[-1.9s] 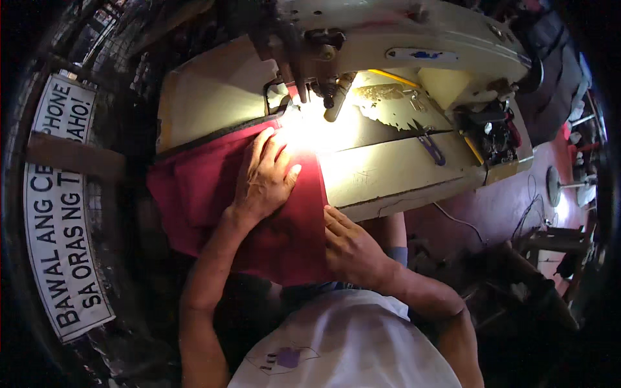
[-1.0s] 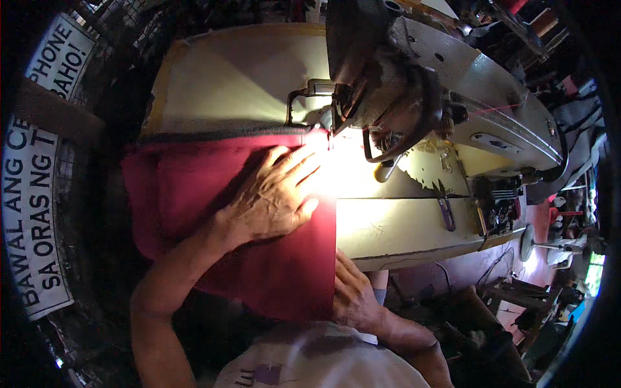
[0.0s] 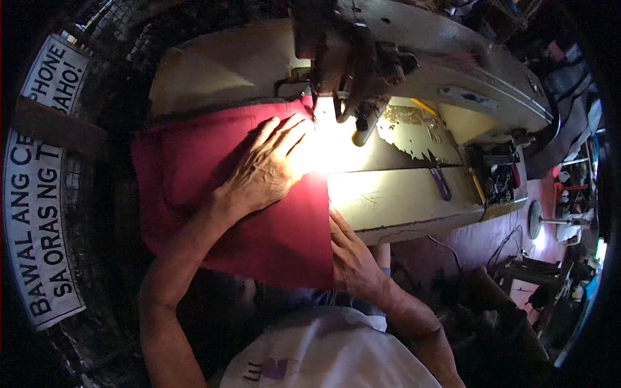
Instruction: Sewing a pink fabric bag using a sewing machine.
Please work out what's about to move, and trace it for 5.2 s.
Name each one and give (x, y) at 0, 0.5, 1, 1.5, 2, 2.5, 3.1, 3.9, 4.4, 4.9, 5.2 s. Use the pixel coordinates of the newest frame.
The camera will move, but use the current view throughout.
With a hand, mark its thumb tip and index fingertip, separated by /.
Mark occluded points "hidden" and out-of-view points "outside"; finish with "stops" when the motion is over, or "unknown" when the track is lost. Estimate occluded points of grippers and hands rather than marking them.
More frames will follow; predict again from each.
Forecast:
pink fabric bag: (233, 189) (234, 195) (234, 198) (233, 184) (240, 181) (233, 186) (234, 167) (237, 167) (239, 169) (233, 170) (233, 155)
left hand: (305, 168)/(312, 141) (306, 181)/(307, 146) (310, 191)/(306, 157) (310, 180)/(309, 147) (306, 193)/(305, 157) (313, 194)/(308, 154) (310, 164)/(312, 127) (306, 193)/(312, 160) (290, 193)/(299, 162) (315, 205)/(314, 167) (313, 187)/(311, 148)
right hand: (318, 271)/(305, 235) (311, 273)/(298, 241) (317, 279)/(297, 246) (317, 272)/(298, 237) (320, 279)/(299, 250) (318, 280)/(297, 250) (311, 267)/(291, 233) (317, 277)/(300, 246) (314, 275)/(304, 243) (326, 277)/(310, 246) (324, 262)/(310, 229)

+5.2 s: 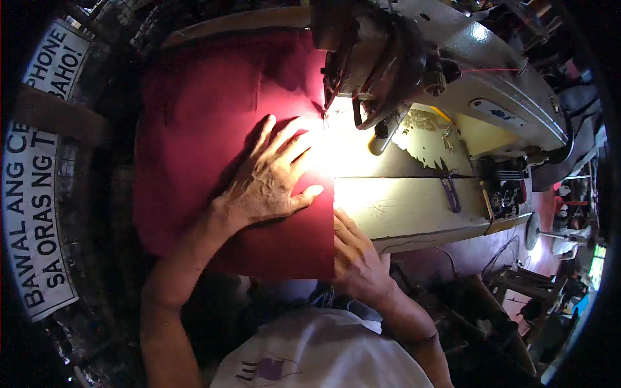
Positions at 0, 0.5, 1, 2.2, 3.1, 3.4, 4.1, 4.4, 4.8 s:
pink fabric bag: (233, 150) (234, 134) (239, 144) (240, 162) (231, 149) (229, 142) (234, 125) (234, 112) (235, 93)
left hand: (317, 190)/(319, 148) (315, 169)/(320, 130) (309, 258)/(316, 218) (313, 258)/(317, 246) (313, 261)/(315, 250) (321, 250)/(328, 221) (322, 224)/(324, 189) (317, 201)/(322, 169) (318, 165)/(327, 139)
right hand: (324, 269)/(311, 235) (318, 246)/(309, 213) (326, 267)/(321, 248) (337, 256)/(338, 247) (340, 266)/(333, 250) (341, 269)/(332, 249) (343, 252)/(331, 228) (342, 232)/(330, 206) (340, 197)/(330, 172)

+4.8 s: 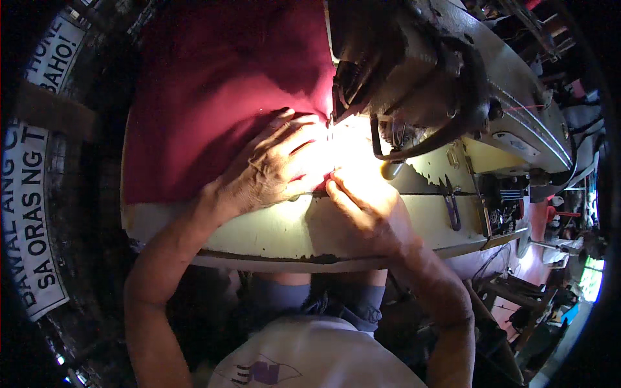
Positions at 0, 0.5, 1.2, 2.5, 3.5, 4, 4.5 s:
pink fabric bag: (233, 95) (234, 77) (235, 67) (231, 66) (232, 69) (228, 71) (233, 72)
sewing machine handwheel: (567, 170) (567, 170) (570, 157) (571, 154) (574, 151) (570, 166) (570, 166)
left hand: (319, 178)/(331, 151) (314, 148)/(325, 119) (316, 146)/(325, 119) (315, 137)/(324, 123) (314, 137)/(323, 124) (315, 138)/(327, 120) (171, 16)/(165, 12)
right hand: (341, 212)/(332, 186) (434, 211)/(433, 192) (565, 126)/(562, 112) (566, 125)/(566, 116) (568, 177)/(573, 170) (564, 176)/(571, 170) (551, 176)/(561, 174)

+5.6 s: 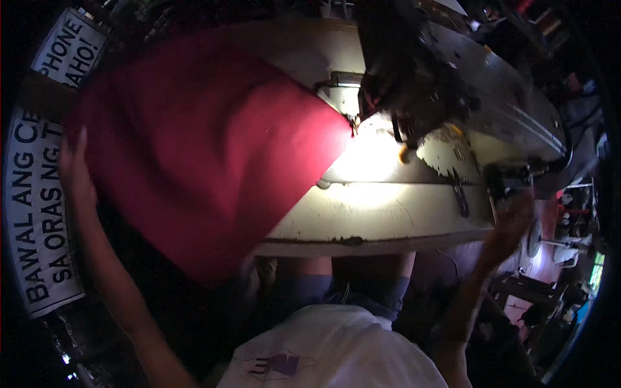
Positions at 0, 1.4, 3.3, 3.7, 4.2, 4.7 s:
pink fabric bag: (204, 141) (240, 225) (258, 195) (259, 182) (260, 179) (263, 168)
left hand: (85, 129)/(79, 124) (139, 282)/(137, 274) (339, 183)/(343, 148) (339, 160)/(348, 127) (339, 178)/(350, 147) (339, 158)/(348, 131)
right hand: (488, 211)/(499, 198) (350, 267)/(338, 255) (358, 265)/(352, 246) (362, 244)/(355, 221) (366, 237)/(357, 216) (366, 216)/(354, 192)

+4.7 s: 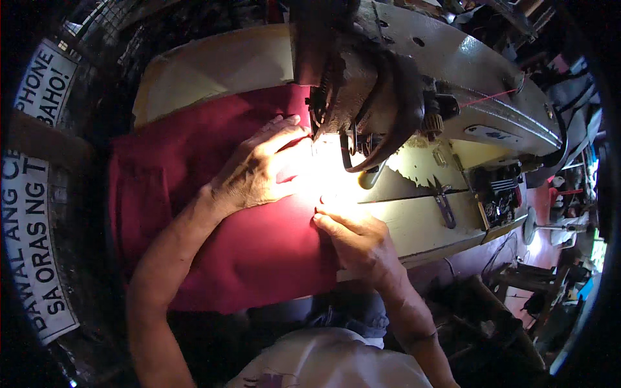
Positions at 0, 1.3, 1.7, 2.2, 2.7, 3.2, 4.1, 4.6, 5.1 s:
pink fabric bag: (218, 199) (204, 217) (191, 226) (196, 203) (170, 240) (181, 221) (181, 218) (178, 223) (174, 232)
left hand: (301, 179)/(308, 148) (144, 289)/(159, 268) (113, 268)/(110, 245) (138, 258)/(128, 245) (113, 275)/(109, 264) (124, 267)/(113, 255) (114, 272)/(114, 260) (115, 275)/(113, 261) (114, 278)/(112, 263)
right hand: (336, 241)/(319, 216) (355, 206)/(328, 193) (341, 202)/(321, 195) (333, 214)/(306, 204) (152, 292)/(119, 278) (153, 271)/(144, 262) (146, 251)/(143, 242) (150, 259)/(137, 246) (150, 280)/(119, 267)

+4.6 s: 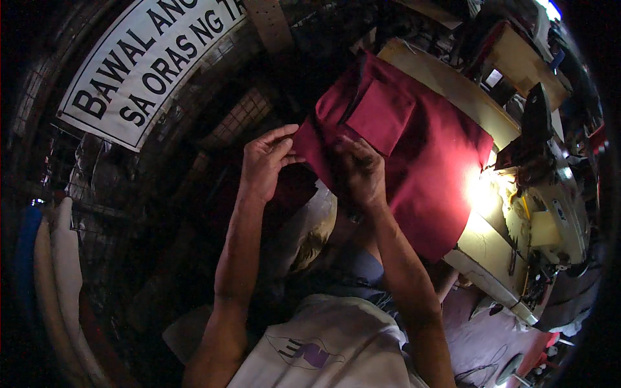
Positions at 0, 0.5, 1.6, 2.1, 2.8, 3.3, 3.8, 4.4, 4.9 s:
pink fabric bag: (403, 150) (402, 153) (402, 167) (404, 168) (404, 166) (405, 167) (403, 166) (424, 178) (429, 173)
left hand: (291, 139)/(298, 128) (295, 140)/(300, 129) (263, 132)/(264, 125) (259, 130)/(261, 121) (261, 131)/(263, 123) (261, 131)/(263, 124) (261, 131)/(262, 124) (421, 254)/(435, 248) (424, 255)/(435, 246)
right hand: (339, 155)/(336, 138) (322, 168)/(314, 136) (425, 265)/(421, 257) (426, 265)/(419, 256) (421, 264)/(424, 258) (424, 261)/(423, 262) (426, 263)/(426, 264) (427, 270)/(434, 264) (432, 280)/(441, 259)

